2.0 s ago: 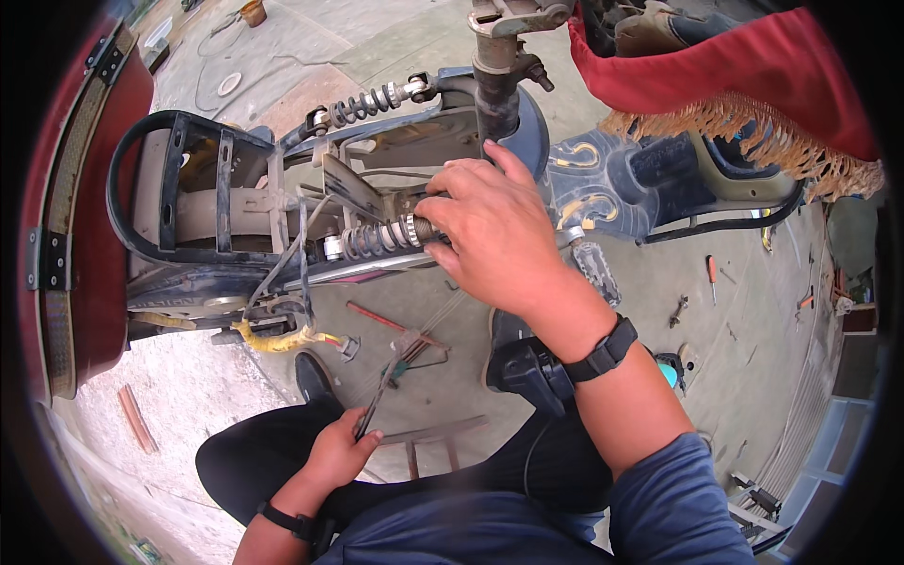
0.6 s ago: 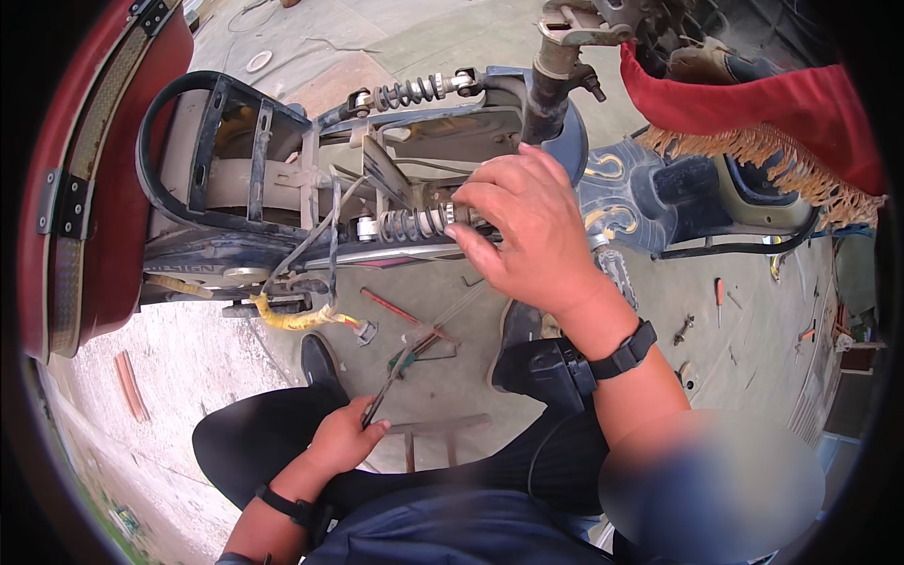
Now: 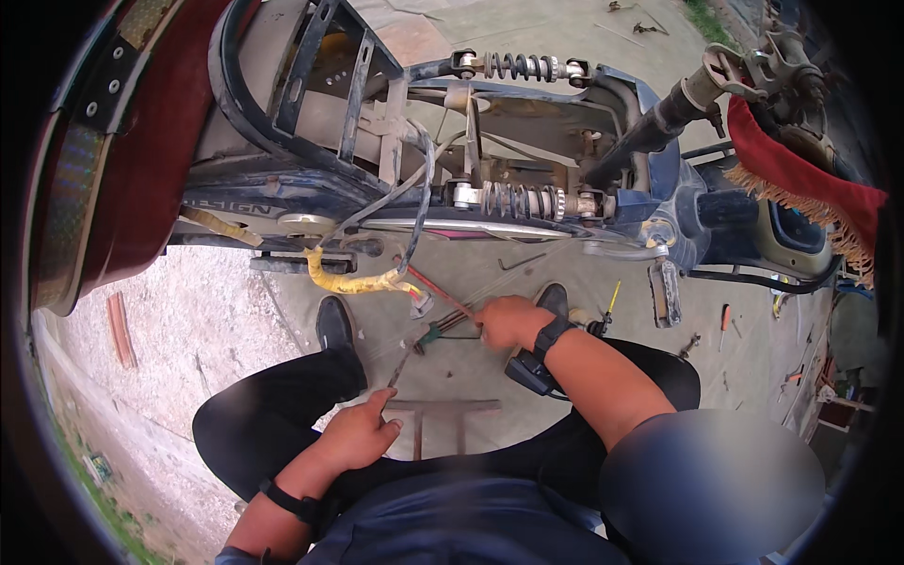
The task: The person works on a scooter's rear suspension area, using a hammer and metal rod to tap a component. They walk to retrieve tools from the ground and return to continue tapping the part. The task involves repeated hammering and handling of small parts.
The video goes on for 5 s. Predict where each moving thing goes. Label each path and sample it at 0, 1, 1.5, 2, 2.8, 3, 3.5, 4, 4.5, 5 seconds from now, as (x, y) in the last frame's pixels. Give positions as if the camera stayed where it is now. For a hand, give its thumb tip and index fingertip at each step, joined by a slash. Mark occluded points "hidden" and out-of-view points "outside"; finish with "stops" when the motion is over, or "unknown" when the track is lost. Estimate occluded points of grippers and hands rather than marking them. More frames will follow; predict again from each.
red metal chisel bar: (445, 295) (437, 307) (439, 307) (442, 294) (493, 451) (500, 434) (459, 429) (486, 402) (649, 337) (659, 328)
grey metal rod tool: (395, 376) (395, 366) (396, 366) (401, 354) (447, 384) (447, 376) (456, 399) (436, 382) (404, 369) (398, 358)
left hand: (399, 426)/(389, 392) (398, 427)/(386, 400) (399, 428)/(386, 400) (404, 410)/(392, 378) (444, 453)/(443, 423) (438, 449)/(436, 426) (444, 453)/(433, 458) (419, 442)/(420, 433) (405, 429)/(399, 411) (403, 425)/(396, 406)
right hand: (486, 335)/(483, 326) (467, 346)/(472, 345) (463, 353)/(465, 348) (449, 302)/(443, 303) (557, 495)/(535, 503) (604, 438)/(570, 452) (489, 438)/(478, 429) (511, 396)/(506, 388) (635, 364)/(653, 345) (638, 368)/(649, 321)

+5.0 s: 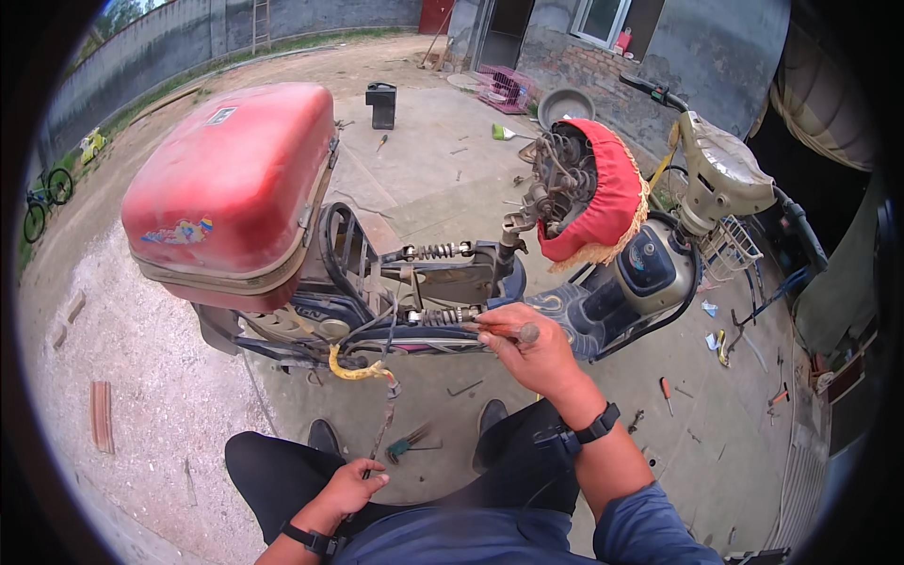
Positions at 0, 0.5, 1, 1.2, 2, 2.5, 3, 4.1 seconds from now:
red metal chisel bar: (497, 331) (489, 334) (493, 341) (493, 344) (482, 356) (448, 395) (425, 445) hidden
left hand: (387, 479)/(381, 472) (385, 477)/(380, 471) (385, 477)/(379, 471) (385, 477)/(379, 472) (385, 477)/(379, 472) (384, 473)/(386, 462) (388, 475)/(385, 472) (334, 401)/(336, 388)
right hand: (484, 339)/(484, 322) (477, 342)/(475, 324) (478, 349)/(477, 330) (477, 351)/(475, 333) (470, 366)/(467, 351) (443, 414)/(441, 403) (427, 463)/(435, 461) (622, 521)/(611, 526)

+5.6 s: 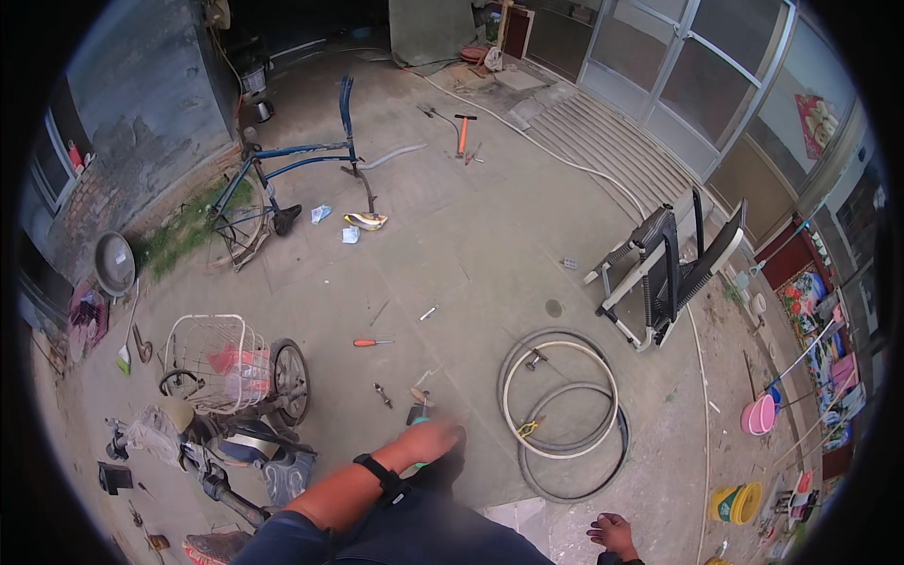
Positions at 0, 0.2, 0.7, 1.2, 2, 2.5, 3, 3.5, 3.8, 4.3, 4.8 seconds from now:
steel kettle: (263, 109) (263, 109) (263, 109) (263, 109) (263, 109) (263, 109) (263, 109) (263, 109) (266, 109) (282, 80) (316, 35)
left hand: (458, 439)/(456, 430) (430, 408)/(426, 402) (410, 310)/(403, 313) (385, 213)/(380, 223) (383, 87)/(379, 93) (341, 85)/(338, 92) (309, 77)/(306, 84) (283, 92)/(279, 99) (275, 111)/(274, 117) (285, 83)/(285, 87) (316, 34)/(317, 36)
right hand: (603, 519)/(602, 519) (597, 431)/(596, 428) (598, 338)/(599, 347) (523, 163)/(525, 172) (475, 94)/(478, 100) (416, 69)/(418, 71) (373, 58)/(375, 62) (351, 56)/(355, 59) (341, 60)/(346, 63) (310, 63)/(311, 67) (312, 41)/(313, 45)

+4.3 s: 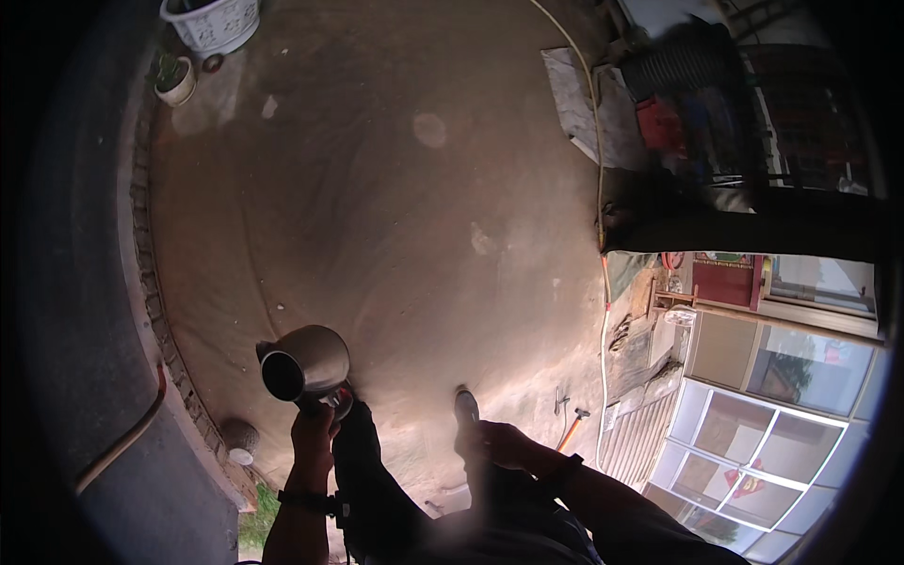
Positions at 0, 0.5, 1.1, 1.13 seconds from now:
steel kettle: (305, 363) (599, 212) (693, 135) (695, 136)
left hand: (330, 408)/(324, 399) (613, 297)/(598, 283) (639, 64)/(621, 58) (638, 56)/(620, 51)
right hand: (470, 446)/(463, 434) (555, 302)/(536, 283) (679, 162)/(677, 175) (681, 161)/(679, 173)

